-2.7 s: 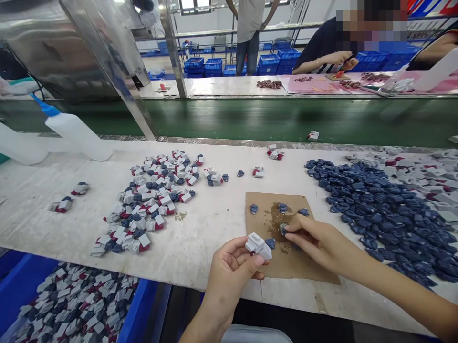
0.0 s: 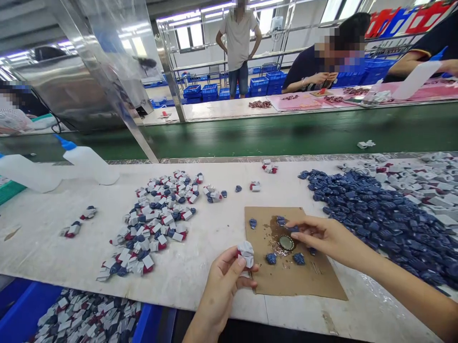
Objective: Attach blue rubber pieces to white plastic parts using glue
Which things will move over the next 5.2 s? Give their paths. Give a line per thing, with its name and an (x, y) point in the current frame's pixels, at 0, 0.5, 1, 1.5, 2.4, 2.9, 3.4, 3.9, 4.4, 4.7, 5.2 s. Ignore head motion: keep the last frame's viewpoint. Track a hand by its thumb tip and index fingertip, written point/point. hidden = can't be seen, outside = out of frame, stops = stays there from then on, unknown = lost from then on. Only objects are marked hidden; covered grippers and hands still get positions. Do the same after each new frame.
white plastic part: (245, 253) (245, 253) (259, 259) (270, 266) (217, 230) (216, 228) stops
blue rubber piece: (293, 230) (287, 236) (282, 240) (285, 261) (225, 235) (223, 233) (222, 232) stops
white plastic part: (366, 145) (366, 145) (366, 145) (366, 145) (366, 145) (306, 137) (308, 153) (259, 260) (259, 266) (257, 261) (265, 266)
blue rubber piece: hidden hidden hidden hidden hidden hidden (321, 183) (298, 179) (295, 184) (287, 234) (288, 241)
left hand: (249, 256)/(248, 255) (247, 255)/(249, 250) (270, 264)/(258, 252) (286, 277)/(266, 270) (214, 234)/(213, 221) (302, 145)/(298, 138) (305, 167)/(293, 171) (277, 265)/(268, 254) (274, 273)/(256, 254) (270, 271)/(254, 259) (282, 274)/(260, 262)
right hand: (290, 233)/(285, 231) (292, 238)/(289, 244) (287, 241)/(289, 249) (290, 262)/(288, 266) (297, 208)/(289, 203) (347, 185)/(336, 178) (324, 177)/(319, 181) (292, 184)/(293, 181) (292, 185)/(294, 185) (291, 231)/(286, 234) (285, 244)/(291, 249)

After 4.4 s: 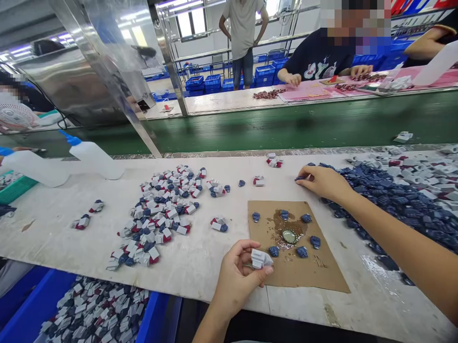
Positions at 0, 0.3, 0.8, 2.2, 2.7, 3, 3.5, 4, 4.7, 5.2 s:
white plastic part: (261, 259) (260, 253) (268, 260) hidden hidden (211, 235) stops
blue rubber piece: (301, 178) (291, 228) (291, 235) (214, 229) (217, 233) stops
white plastic part: (404, 136) (404, 136) (404, 136) (345, 145) (318, 159) (297, 188) (250, 254) (259, 259) (264, 259) (277, 264)
blue rubber piece: hidden hidden hidden hidden hidden hidden (324, 173) (296, 230) (288, 234) (302, 261)
left hand: (276, 267)/(259, 247) (273, 264)/(257, 253) (284, 267)/(263, 255) (212, 227)/(216, 219) unknown
right hand: (297, 179)/(299, 179) (295, 226)/(290, 228) (289, 238)/(294, 243) (315, 130)/(323, 136) (305, 153)/(301, 150) (298, 250)/(281, 240) (313, 176)/(319, 177) (304, 227)/(292, 231) (293, 232)/(291, 239) (297, 263)/(302, 260)

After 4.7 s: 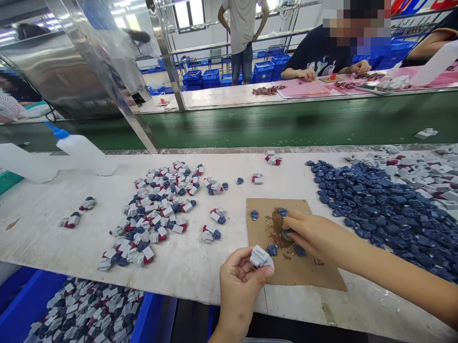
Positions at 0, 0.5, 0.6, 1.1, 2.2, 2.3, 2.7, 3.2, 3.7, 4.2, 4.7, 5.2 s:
white plastic part: (261, 257) (279, 266) (283, 270) (289, 282) hidden hidden hidden hidden hidden (190, 225) stops
blue rubber piece: (286, 232) (301, 261) (301, 265) (300, 281) hidden hidden hidden hidden hidden (198, 225) stops
white plastic part: (427, 133) (427, 133) (427, 133) (427, 133) (427, 133) (427, 133) (373, 116) outside hidden (263, 220) (252, 206) (279, 223)
blue rubber piece: hidden hidden hidden hidden hidden hidden hidden hidden hidden (294, 184) (286, 225) (291, 237)
left hand: (276, 265)/(261, 248) (293, 273)/(279, 261) (297, 278)/(282, 267) (313, 312)/(288, 277) unknown
right hand: (292, 231)/(289, 238) (299, 265)/(303, 261) (298, 274)/(305, 269) (297, 286)/(307, 293) (373, 134)/(381, 135) (382, 140)/(388, 142) (384, 146)/(389, 145) (333, 144)/(333, 138) (300, 161)/(301, 154) (292, 188)/(284, 181) (300, 233)/(291, 243) (288, 233)/(289, 243)

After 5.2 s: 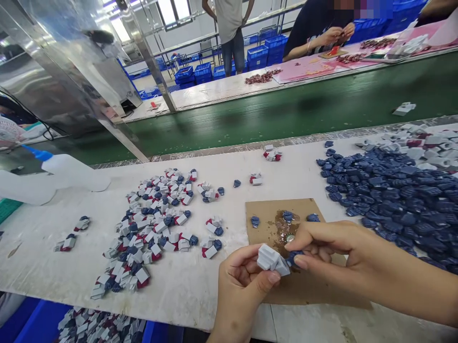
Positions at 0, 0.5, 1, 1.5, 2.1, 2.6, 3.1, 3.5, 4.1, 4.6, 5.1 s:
white plastic part: (273, 259) (279, 268) (286, 273) (293, 279) (304, 273) (317, 302) (326, 326) (239, 235) hidden hidden hidden
blue rubber piece: (294, 258) (296, 267) (304, 280) (314, 292) (325, 277) (338, 309) hidden hidden hidden hidden hidden
white plastic part: (404, 109) (404, 109) (404, 109) (404, 109) (404, 109) (404, 109) (404, 109) (404, 109) (404, 109) (259, 121) (284, 240)
small cluster of white and blue parts: (209, 192) (209, 192) (209, 192) (209, 192) (209, 192) (209, 192) (209, 192) (209, 192) (209, 192) (190, 183) hidden
left hand: (284, 268)/(266, 246) (292, 277)/(276, 256) (297, 284)/(282, 263) (306, 290)/(289, 271) (314, 282)/(310, 270) (301, 276)/(315, 291) (315, 309)/(325, 320) (252, 238)/(242, 233) (194, 217)/(200, 206) (198, 199)/(208, 195) (277, 221)/(276, 212)
right hand: (290, 255)/(293, 266) (294, 269)/(302, 283) (300, 278)/(322, 299) (304, 292)/(323, 304) (328, 211)/(280, 229) (314, 217)/(268, 271) (356, 276)/(285, 321) (335, 209)/(295, 209) (305, 148)/(299, 151) (254, 131)/(255, 128) (277, 242)/(257, 219)

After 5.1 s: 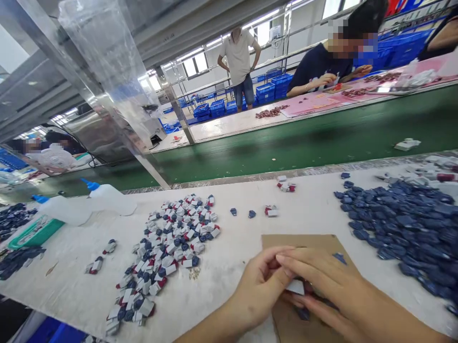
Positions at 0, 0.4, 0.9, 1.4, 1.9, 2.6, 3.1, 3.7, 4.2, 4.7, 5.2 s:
white plastic part: (295, 285) (274, 271) (261, 251) (260, 261) (277, 270) (280, 273) (290, 281) (229, 247) hidden hidden hidden
blue rubber piece: hidden hidden (356, 230) (352, 229) (314, 281) (304, 279) (311, 288) (224, 256) hidden hidden hidden
white plastic part: (407, 144) (407, 144) (407, 144) (407, 144) (407, 144) (407, 144) (407, 144) (407, 144) (283, 154) (275, 187) (249, 242)
blue rubber piece: hidden hidden hidden hidden hidden hidden hidden hidden hidden (377, 260) (344, 277)
left hand: (295, 261)/(294, 249) (275, 249)/(272, 255) (280, 258)/(274, 242) (291, 267)/(281, 257) (303, 284)/(295, 266) (310, 299)/(298, 279) (326, 319)/(302, 292) (230, 247)/(229, 234) (281, 160)/(276, 156) (261, 186)/(260, 192) (243, 232)/(251, 226)
right hand: (298, 284)/(274, 257) (349, 238)/(341, 232) (370, 233)/(358, 228) (355, 232)/(355, 236) (329, 286)/(317, 286) (312, 283)/(313, 281) (311, 290)/(320, 299) (366, 234)/(361, 234) (401, 249)/(372, 250) (369, 265)/(346, 255) (337, 278)/(329, 274)

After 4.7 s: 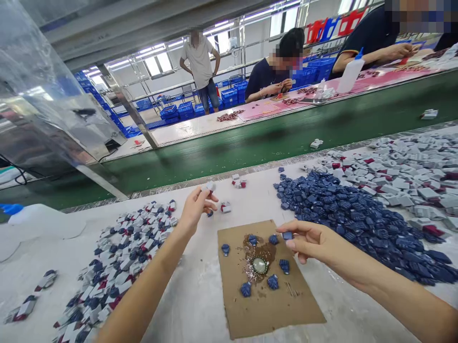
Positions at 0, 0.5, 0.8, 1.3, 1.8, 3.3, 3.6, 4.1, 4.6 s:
white plastic part: (208, 189) (171, 247) (168, 255) (189, 258) (197, 264) hidden hidden (181, 250) (181, 250)
blue rubber piece: (288, 235) (271, 252) (262, 263) (252, 264) (237, 267) hidden hidden (185, 256) (185, 256)
white plastic part: (316, 144) (316, 144) (316, 144) (316, 144) (316, 144) (251, 155) (244, 177) (212, 273) (239, 285)
blue rubber piece: hidden hidden hidden hidden hidden hidden (282, 212) (260, 266) (252, 282)
left hand: (212, 187)/(213, 193) (191, 233)/(202, 226) (194, 240)/(204, 240) (210, 261)/(217, 243) (218, 275)/(215, 269) (253, 158)/(249, 155) (241, 185)/(238, 177) (221, 274)/(216, 261) (241, 302)/(229, 292)
right hand: (282, 240)/(275, 236) (262, 256)/(263, 255) (264, 264)/(269, 274) (250, 265)/(255, 274) (223, 266)/(230, 274) (294, 206)/(284, 210) (281, 216)/(276, 216) (263, 263)/(271, 275) (248, 283)/(254, 284)

